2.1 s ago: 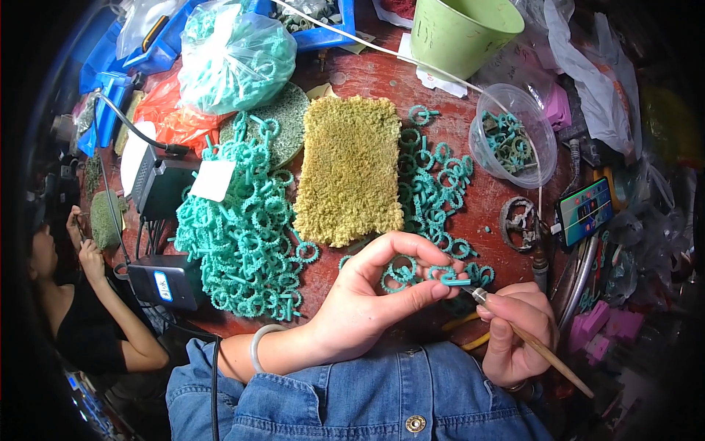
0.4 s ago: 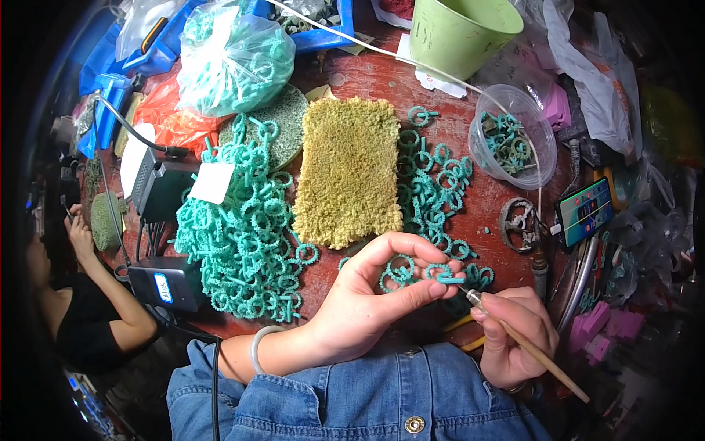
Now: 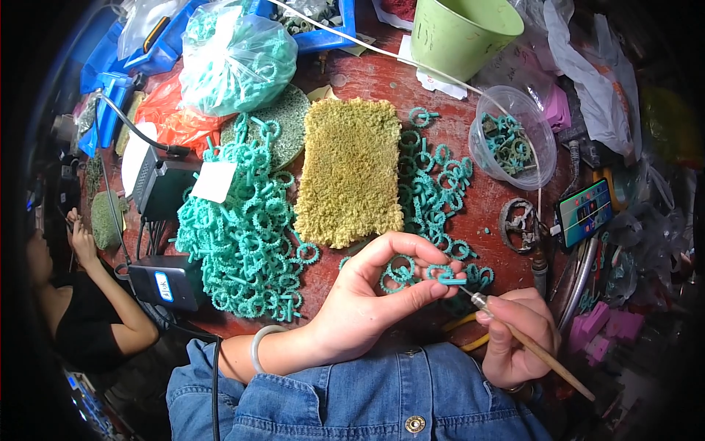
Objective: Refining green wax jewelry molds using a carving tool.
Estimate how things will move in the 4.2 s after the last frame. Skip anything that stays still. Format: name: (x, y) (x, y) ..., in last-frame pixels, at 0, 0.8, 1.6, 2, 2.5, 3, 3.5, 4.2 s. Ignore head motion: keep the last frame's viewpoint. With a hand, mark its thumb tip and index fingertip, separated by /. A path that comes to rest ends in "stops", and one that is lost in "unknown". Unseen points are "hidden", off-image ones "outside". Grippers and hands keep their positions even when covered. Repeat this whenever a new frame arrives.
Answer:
wooden-handled carving knife: (529, 343) (511, 326) (534, 333) (534, 338) (538, 323) (480, 273) (490, 314) (487, 329)
bunch of green wax rings: (399, 275) (414, 289) (414, 289) (410, 288) (408, 287) (416, 279) (429, 298) (427, 293)
green wax ring: (442, 275) (460, 293) (454, 297) (451, 297) (446, 289) (453, 274) hidden hidden
left hand: (434, 290)/(433, 257) (451, 317)/(458, 272) (448, 321)/(455, 279) (451, 320)/(454, 283) (448, 315)/(450, 275) (428, 286)/(439, 276) (431, 270)/(451, 271) (446, 287)/(469, 281)
right hand: (483, 316)/(495, 302) (472, 310)/(501, 300) (528, 352)/(509, 308) (510, 339)/(496, 311) (510, 276)/(508, 263) (463, 270)/(473, 247) (441, 308)/(472, 288) (447, 312)/(468, 304)

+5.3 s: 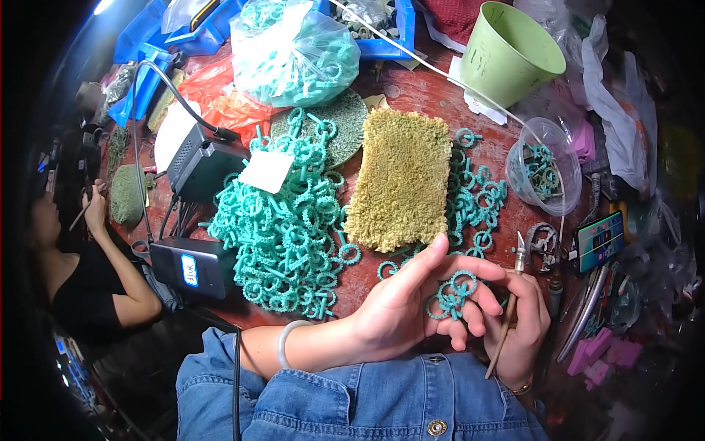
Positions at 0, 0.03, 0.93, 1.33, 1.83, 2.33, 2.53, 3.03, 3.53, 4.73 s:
wooden-handled carving knife: (511, 305) (513, 305) (525, 326) (534, 320) (561, 336) (539, 347) (535, 342) (539, 345) (533, 341) (561, 340)
soldering iron: (555, 287) (555, 287) (555, 287) (555, 287) (554, 291) (532, 317) (525, 309) (532, 316) (518, 311) (564, 294)
bunch of green wax rings: (449, 298) (451, 298) (451, 293) (450, 286) (443, 275) (435, 257) (432, 255) (437, 265) (440, 274) (443, 273)
green wax ring: hidden hidden (492, 301) (487, 295) (478, 286) (466, 256) (464, 252) (474, 264) (480, 276) (473, 274)
left hand: (436, 233)/(498, 274) (437, 234)/(498, 275) (476, 321)/(489, 284) (474, 305)/(486, 278) (461, 288)/(476, 259) (451, 266)/(467, 234) (449, 264)/(464, 230) (458, 276)/(472, 239) (467, 292)/(478, 255) (462, 279)/(478, 254)
right hand: (483, 298)/(500, 274) (485, 297)/(502, 274) (487, 321)/(504, 314) (499, 305)/(522, 296) (549, 310)/(568, 302) (524, 327)/(536, 312) (512, 320)/(529, 307) (516, 324)/(534, 310) (504, 323)/(526, 310) (559, 312)/(572, 305)

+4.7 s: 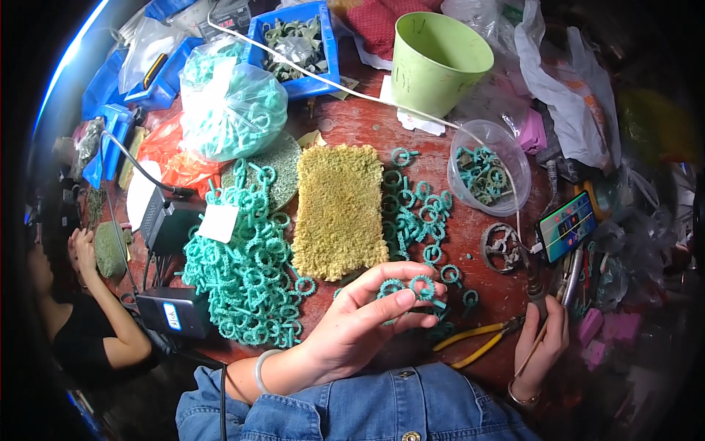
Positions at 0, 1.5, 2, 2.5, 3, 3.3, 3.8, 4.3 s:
wooden-handled carving knife: (541, 334) (534, 331) (515, 346) (510, 344) (528, 353) (510, 320) (517, 317) (515, 336)
soldering iron: (535, 289) (521, 306) (490, 316) (483, 316) (513, 331) (481, 287) (478, 285) (483, 313)
left hand: (409, 296)/(426, 269) (422, 300)/(425, 263) (413, 302)/(420, 270) (415, 303)/(418, 270) (414, 305)/(417, 271) (417, 313)/(422, 279) (411, 311)/(413, 275) (405, 301)/(404, 269)
right hand: (533, 307)/(547, 298) (509, 314)/(525, 291) (483, 329)/(505, 311) (474, 330)/(500, 312) (501, 343)/(518, 319) (497, 297)/(506, 279) (485, 301)/(503, 279) (480, 329)/(503, 309)

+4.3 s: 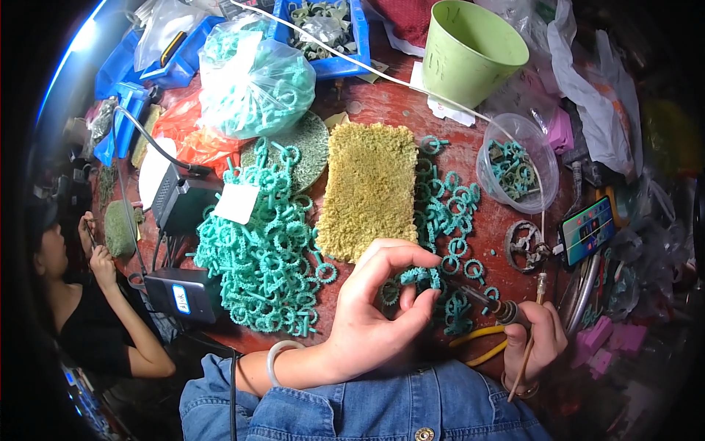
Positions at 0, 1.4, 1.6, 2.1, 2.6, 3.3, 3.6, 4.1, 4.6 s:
wooden-handled carving knife: (532, 336) (571, 333) (538, 336) (504, 315) (504, 321) (503, 322) (501, 323) (511, 322) (509, 311)
soldering iron: (506, 311) (539, 274) stops
bunch of green wax rings: (401, 282) (419, 304) (416, 303) (425, 288) (426, 292) (427, 294) (426, 294) (430, 297) (429, 300)
green wax ring: (434, 279) (449, 294) (448, 290) (458, 286) (460, 290) (460, 293) (459, 293) (471, 302) (470, 298)
left hand: (426, 295)/(428, 261) (426, 292)/(454, 275) (426, 286)/(454, 270) (441, 291)/(459, 263) (447, 303)/(464, 264) (448, 306)/(466, 270) (448, 307)/(465, 269) (454, 325)/(466, 268) (455, 327)/(469, 277)
right hand: (499, 327)/(521, 308) (554, 300)/(566, 292) (527, 364)/(514, 306) (469, 311)/(485, 292) (476, 307)/(489, 296) (473, 312)/(486, 300) (472, 312)/(484, 301) (480, 322)/(489, 313) (493, 313)/(488, 312)

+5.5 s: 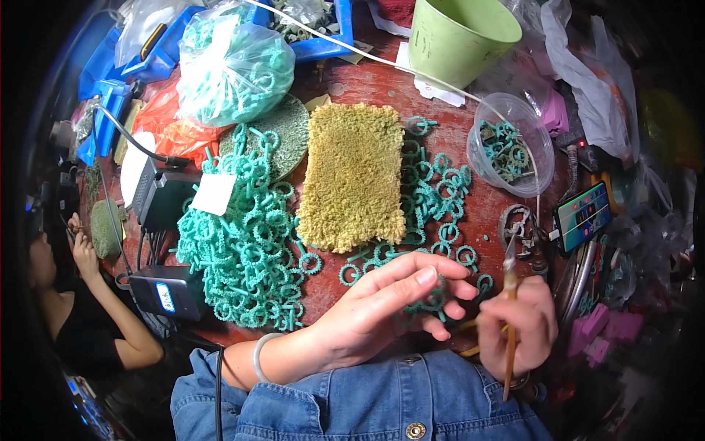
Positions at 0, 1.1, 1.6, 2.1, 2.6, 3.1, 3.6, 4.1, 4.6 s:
wooden-handled carving knife: (511, 320) (494, 300) (535, 311) (526, 308) (520, 306) (517, 307) (514, 312) (519, 321) (517, 319)
bunch of green wax rings: (427, 298) (415, 289) (412, 285) (419, 292) (416, 292) (414, 290) (415, 291) (418, 295) (412, 293)
green wax ring: hidden (426, 268) (478, 268) (461, 293) stops
left hand: (429, 270)/(460, 268) (392, 236)/(457, 251) (433, 292)/(452, 263) (423, 264)/(458, 258) (441, 314)/(458, 266) (444, 312)/(457, 269) (444, 310)/(457, 271) (448, 317)/(461, 278) (445, 316)/(453, 275)
right hand: (467, 309)/(487, 300) (482, 287)/(495, 262) (496, 291)/(533, 274) (487, 306)/(518, 278) (481, 307)/(506, 275) (476, 311)/(506, 281) (472, 314)/(504, 293) (477, 315)/(509, 303) (478, 315)/(504, 301)

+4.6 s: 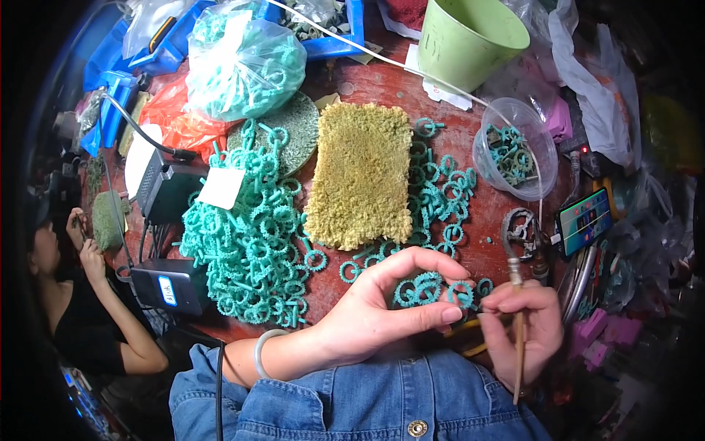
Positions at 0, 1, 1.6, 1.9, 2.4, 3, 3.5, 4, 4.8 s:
wooden-handled carving knife: (519, 320) (525, 334) (529, 333) (526, 333) (525, 332) (550, 325) (541, 328) (515, 320) (529, 321)
soldering iron: (540, 269) (508, 308) (512, 305) (505, 306) (504, 304) (552, 278) (540, 270) stops
bunch of green wax rings: (418, 291) (399, 261) (410, 279) (411, 281) (412, 281) (417, 290) (416, 292) (426, 302) (417, 292)
green wax ring: (460, 294) (432, 254) (450, 277) (451, 280) (452, 281) (446, 270) (444, 269) (462, 290) (453, 291)
left hand: (449, 314)/(458, 274) (412, 254)/(432, 231) (438, 292)/(445, 253) (441, 297)/(448, 257) (441, 300)/(448, 261) (428, 265)/(454, 250) (425, 256)/(454, 252) (438, 280)/(461, 271) (450, 305)/(463, 282)
right hand: (481, 314)/(507, 301) (496, 318)/(514, 300) (499, 315)/(522, 299) (493, 316)/(517, 299) (491, 316)/(516, 298) (548, 291)/(560, 283) (501, 304)/(527, 292) (463, 312)/(482, 302) (548, 340)/(505, 289)

